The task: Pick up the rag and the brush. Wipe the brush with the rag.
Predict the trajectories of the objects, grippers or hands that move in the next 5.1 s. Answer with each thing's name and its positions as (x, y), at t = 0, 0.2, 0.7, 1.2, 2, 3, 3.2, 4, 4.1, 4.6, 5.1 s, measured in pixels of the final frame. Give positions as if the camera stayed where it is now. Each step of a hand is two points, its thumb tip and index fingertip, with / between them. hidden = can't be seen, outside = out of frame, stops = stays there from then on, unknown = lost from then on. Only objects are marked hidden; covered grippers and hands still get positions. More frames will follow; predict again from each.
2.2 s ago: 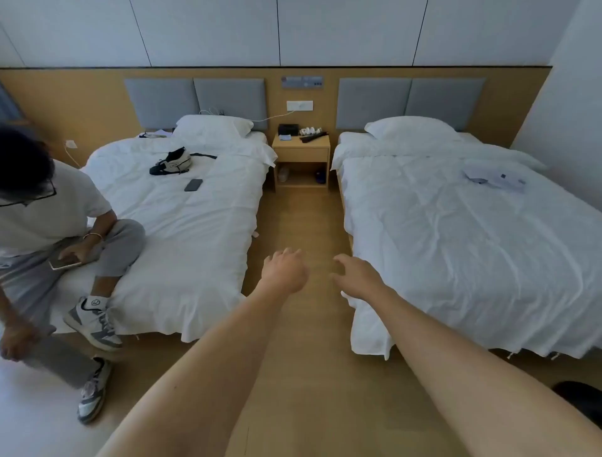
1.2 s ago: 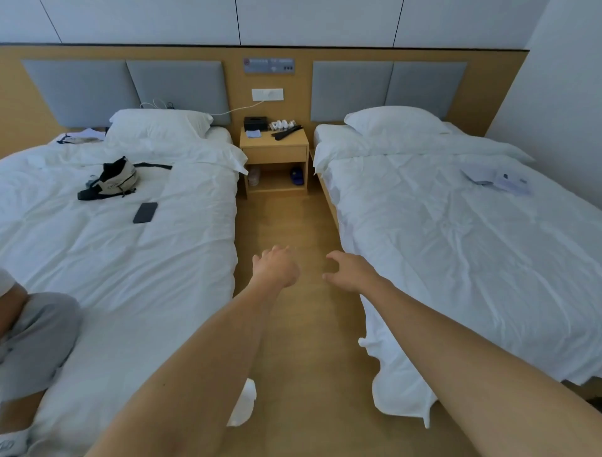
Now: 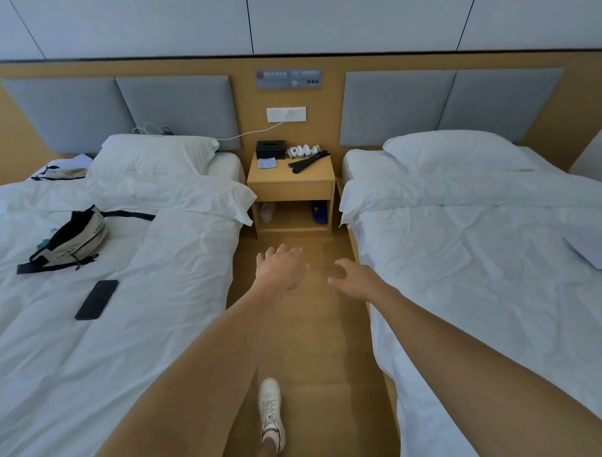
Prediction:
blue and white zigzag rag: (267, 163) (267, 163) (267, 163) (267, 163) (267, 163) (267, 163) (267, 163) (274, 153) (275, 152) (277, 149) (283, 142)
left hand: (304, 264)/(298, 247) (302, 234)/(298, 220) (293, 183)/(292, 176) (295, 149)/(290, 147) (286, 137)/(282, 135) (270, 157)/(260, 156) (267, 161)/(258, 161) (270, 150)/(270, 151) (271, 149)/(271, 151) (273, 146)/(274, 148) (279, 139)/(279, 141)
right hand: (328, 278)/(336, 259) (321, 240)/(329, 228) (310, 181)/(316, 181) (309, 150)/(313, 149) (300, 132)/(303, 131) (294, 143)/(298, 144) (295, 147)/(299, 148) (314, 145)/(314, 145) (314, 146)/(315, 145) (316, 149)/(319, 148) (315, 144)/(318, 146)

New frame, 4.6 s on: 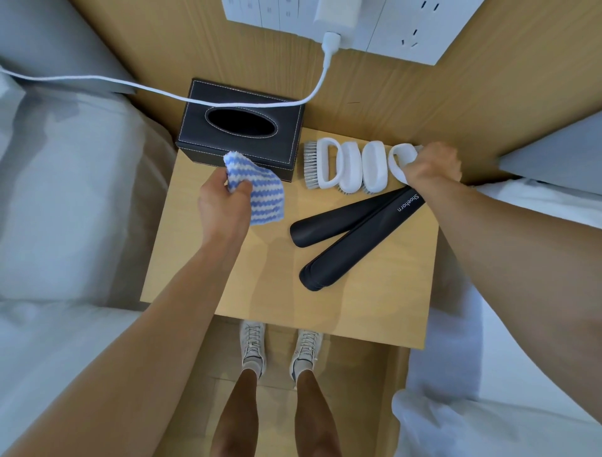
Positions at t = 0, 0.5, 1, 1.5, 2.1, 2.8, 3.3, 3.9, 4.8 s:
blue and white zigzag rag: (258, 190) (282, 196) (259, 196) hidden hidden hidden hidden hidden hidden
white loop-handled scrub brush: (404, 161) (405, 181) (369, 194) (318, 228) (332, 139) (338, 130) (303, 125) (220, 86) hidden
left hand: (242, 181)/(243, 182) (266, 186)/(265, 188) (230, 168)/(238, 148) unknown
right hand: (412, 169)/(424, 161) (416, 189)/(425, 189) (376, 233)/(375, 185) (279, 345)/(271, 101) unknown

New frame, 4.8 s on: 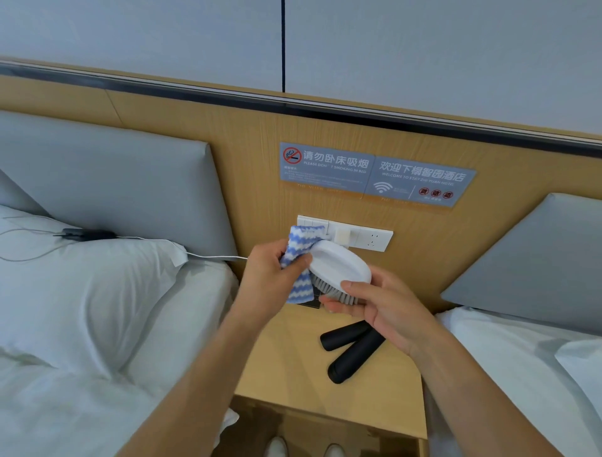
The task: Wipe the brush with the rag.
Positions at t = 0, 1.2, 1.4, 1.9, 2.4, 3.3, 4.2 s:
blue and white zigzag rag: (300, 261) (324, 265) (324, 273) (326, 282) (332, 283) (326, 257) (332, 297)
white loop-handled scrub brush: (338, 270) (351, 272) (350, 276) (358, 277) (359, 280) (353, 261) (358, 272)
left hand: (306, 256)/(305, 268) (313, 278)/(335, 255) (309, 278)/(336, 257) (307, 287)/(344, 284) (322, 287)/(357, 285) (323, 271)/(335, 250) (332, 262)/(346, 279)
right hand: (338, 283)/(328, 265) (347, 302)/(343, 240) (357, 281)/(344, 246) (365, 282)/(352, 249) (361, 285)/(349, 260) (358, 269)/(355, 249) (356, 274)/(354, 249)

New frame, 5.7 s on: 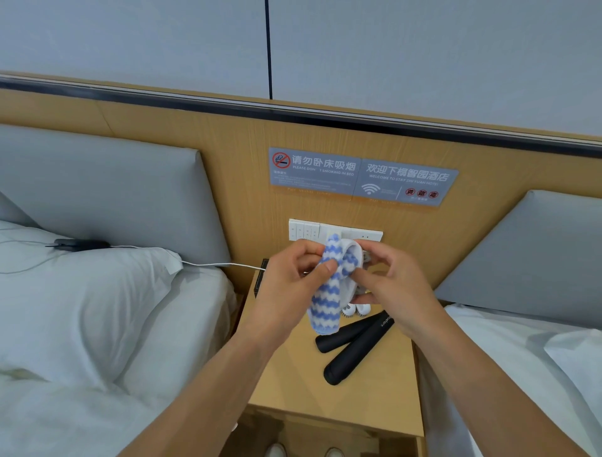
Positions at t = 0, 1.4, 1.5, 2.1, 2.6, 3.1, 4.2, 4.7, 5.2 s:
blue and white zigzag rag: (327, 287) (327, 276) (332, 275) (311, 274) (321, 282) (303, 296) (260, 336) (266, 333) (262, 338)
white loop-handled scrub brush: (350, 267) (356, 260) (357, 256) (344, 263) (347, 259) (330, 284) (296, 324) (300, 328) (300, 328)
left hand: (334, 261)/(333, 256) (346, 278)/(329, 253) (351, 285)/(337, 257) (335, 237)/(323, 237) (344, 260)/(325, 248) (315, 299)/(306, 283) (243, 321)/(250, 322) (247, 317)/(258, 317) (242, 324)/(259, 322)
right hand: (345, 265)/(343, 243) (357, 260)/(351, 250) (357, 258)/(350, 251) (347, 260)/(343, 228) (344, 256)/(343, 235) (332, 284)/(325, 274) (300, 318)/(308, 318) (337, 309)/(338, 312) (334, 301)/(335, 304)

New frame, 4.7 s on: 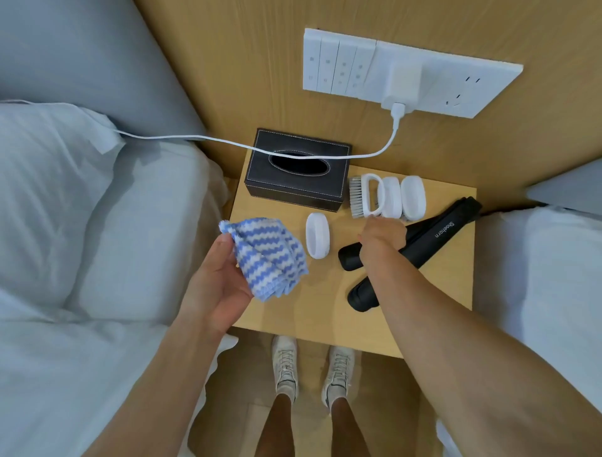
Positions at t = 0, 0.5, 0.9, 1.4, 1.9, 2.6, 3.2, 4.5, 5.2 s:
blue and white zigzag rag: (266, 256) (259, 267) (277, 267) (399, 82) hidden hidden hidden hidden hidden
white loop-handled scrub brush: (367, 196) (362, 191) (382, 228) (432, 132) hidden hidden hidden hidden hidden
left hand: (230, 234)/(252, 229) (223, 246)/(254, 239) (249, 231)/(272, 233) unknown
right hand: (377, 213)/(377, 217) (372, 200)/(370, 202) (379, 237)/(391, 245) (417, 226)/(464, 216) unknown

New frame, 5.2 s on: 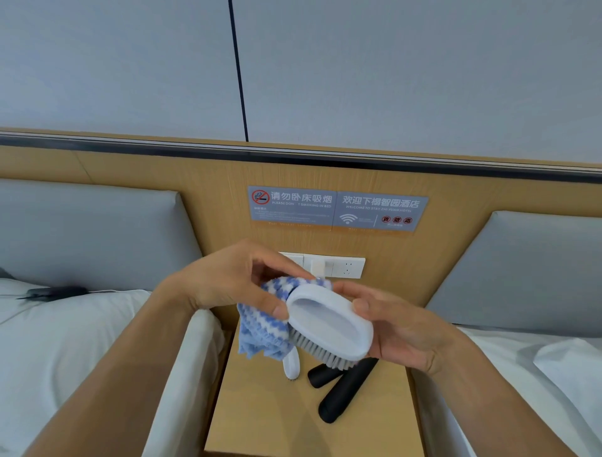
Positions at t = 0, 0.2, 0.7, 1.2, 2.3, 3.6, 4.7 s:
blue and white zigzag rag: (268, 320) (287, 304) (315, 288) (308, 297) (273, 258) (338, 286) (325, 328)
white loop-handled scrub brush: (328, 326) (331, 304) (337, 289) (341, 284) (349, 291) (361, 262) (357, 274)
left hand: (290, 311)/(313, 282) (308, 294)/(314, 262) (308, 276)/(328, 267) (323, 279)/(336, 254) (261, 229)/(280, 219) (331, 257)/(354, 251) (341, 279)/(353, 278)
right hand: (347, 310)/(309, 299) (343, 297)/(313, 277) (338, 276)/(324, 264) (337, 273)/(328, 257) (370, 279)/(329, 253) (357, 255)/(348, 232) (353, 271)/(351, 250)

